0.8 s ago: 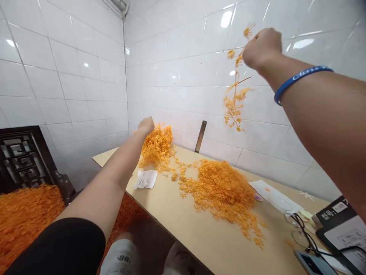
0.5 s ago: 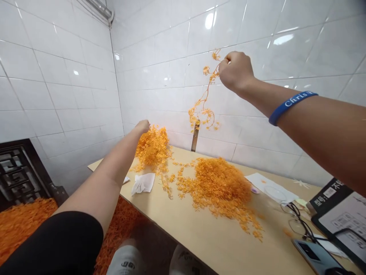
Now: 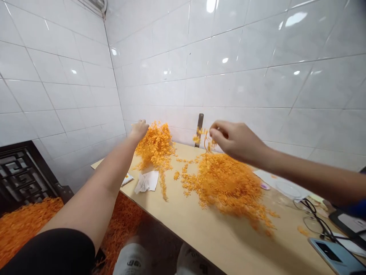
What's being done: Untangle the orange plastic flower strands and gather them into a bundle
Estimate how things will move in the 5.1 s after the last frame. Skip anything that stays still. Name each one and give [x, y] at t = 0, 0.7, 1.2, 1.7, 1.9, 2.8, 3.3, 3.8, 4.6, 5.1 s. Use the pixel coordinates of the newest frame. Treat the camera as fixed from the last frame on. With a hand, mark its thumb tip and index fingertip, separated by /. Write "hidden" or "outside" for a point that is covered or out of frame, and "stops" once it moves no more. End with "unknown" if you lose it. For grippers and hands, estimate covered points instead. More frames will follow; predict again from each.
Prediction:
orange plastic flower strand: [206, 144] [156, 236] outside [171, 242] [166, 251] [185, 230] [186, 223] [186, 224] [183, 242] [185, 230]
left hand: [150, 132]/[149, 128] [162, 135]/[160, 133] [198, 155]/[194, 149] [167, 216]/[174, 212] [165, 218]/[169, 223] [193, 198]/[201, 198] [187, 193]/[180, 184] [187, 195]/[189, 189] [183, 220]/[185, 226] [189, 230]/[190, 212]
right hand: [215, 129]/[217, 137] outside/[166, 269] [161, 254]/[161, 255] [172, 217]/[170, 224] [171, 222]/[169, 226] [188, 209]/[187, 213] [189, 206]/[192, 214] [191, 200]/[189, 207] [184, 238]/[183, 235] [183, 230]/[184, 242]

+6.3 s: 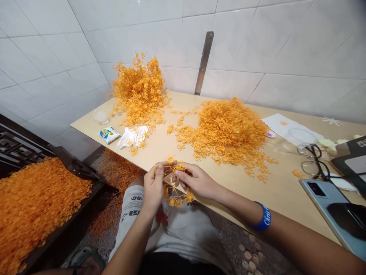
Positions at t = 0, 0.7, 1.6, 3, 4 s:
left hand: [163, 163]/[172, 163] [177, 152]/[184, 152] [176, 150]/[178, 151] [182, 160]/[186, 148] [159, 143]/[165, 153]
right hand: [172, 173]/[173, 177] [177, 162]/[176, 162] [186, 156]/[181, 149] [176, 160]/[180, 167] [171, 176]/[174, 184]

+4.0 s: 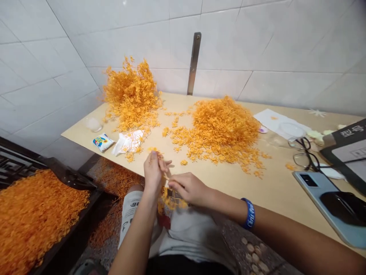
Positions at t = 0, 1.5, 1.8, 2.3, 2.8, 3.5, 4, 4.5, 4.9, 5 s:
orange plastic flower strand: [170, 192] [175, 196] [173, 200] [174, 198] [170, 200] [178, 201] [176, 186] [175, 195] [180, 192] [185, 194]
left hand: [153, 149]/[160, 158] [183, 163]/[177, 177] [180, 162]/[175, 176] [170, 156]/[172, 152] [154, 154]/[156, 152] [157, 163]/[162, 152] [164, 175]/[165, 175] [160, 171]/[161, 178] [183, 179]/[177, 159] [179, 172]/[181, 162]
right hand: [168, 181]/[172, 188] [173, 160]/[171, 166] [214, 115]/[209, 124] [207, 138]/[195, 122] [182, 150]/[178, 144] [175, 178]/[169, 178] [181, 163]/[179, 171] [177, 165]/[177, 175] [177, 164]/[179, 181] [178, 165]/[181, 184]

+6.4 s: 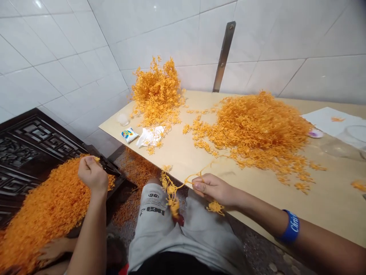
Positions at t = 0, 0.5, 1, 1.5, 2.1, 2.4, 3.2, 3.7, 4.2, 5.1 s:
orange plastic flower strand: [184, 187] [187, 186] [197, 181] [188, 183] [195, 203] [196, 195] [201, 198] [205, 195] [209, 189] [203, 169]
left hand: [90, 156]/[98, 160] [188, 123]/[192, 125] [179, 173]/[184, 173] [174, 176]/[177, 170] [186, 186]/[185, 177] [174, 167]/[177, 158] [188, 163]/[193, 173] [176, 144]/[178, 156] [198, 134]/[197, 129] [197, 137]/[200, 141]
right hand: [193, 185]/[205, 199] [192, 183]/[205, 196] [215, 152]/[210, 163] [204, 164]/[194, 152] [186, 191]/[185, 190] [191, 176]/[195, 184] [188, 179]/[201, 190] [195, 177]/[213, 186] [208, 155]/[208, 166] unknown

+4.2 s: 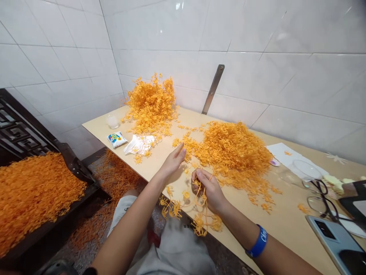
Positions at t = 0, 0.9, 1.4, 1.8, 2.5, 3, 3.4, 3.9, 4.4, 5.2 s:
orange plastic flower strand: [193, 205] [189, 184] hidden hidden [193, 193] [197, 195] [195, 192] [192, 192] [193, 196] [194, 205]
left hand: [188, 149]/[187, 144] [187, 151]/[188, 155] [145, 159]/[158, 164] [145, 176]/[152, 172] [191, 170]/[193, 166] [178, 159]/[177, 163] [184, 164]/[188, 158] [185, 171]/[183, 169] [183, 166]/[185, 170] [180, 169]/[178, 181]

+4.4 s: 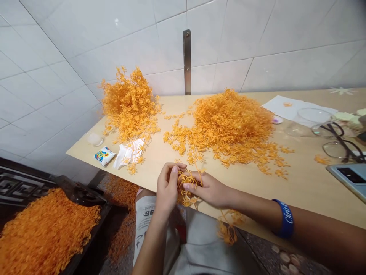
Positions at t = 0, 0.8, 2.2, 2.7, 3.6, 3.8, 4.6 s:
orange plastic flower strand: [197, 195] [201, 204] [199, 202] [198, 203] [205, 205] [206, 201] [205, 202]
left hand: [177, 165]/[181, 168] [175, 169]/[178, 182] [182, 167]/[180, 181] [184, 167]/[181, 181] [186, 170]/[180, 182] [180, 164]/[178, 178] [170, 161]/[176, 151]
right hand: [182, 186]/[180, 189] [182, 187]/[191, 194] [182, 195]/[189, 200] [182, 195]/[190, 198] [191, 196]/[201, 194] [189, 192]/[197, 189] [185, 185]/[191, 187]

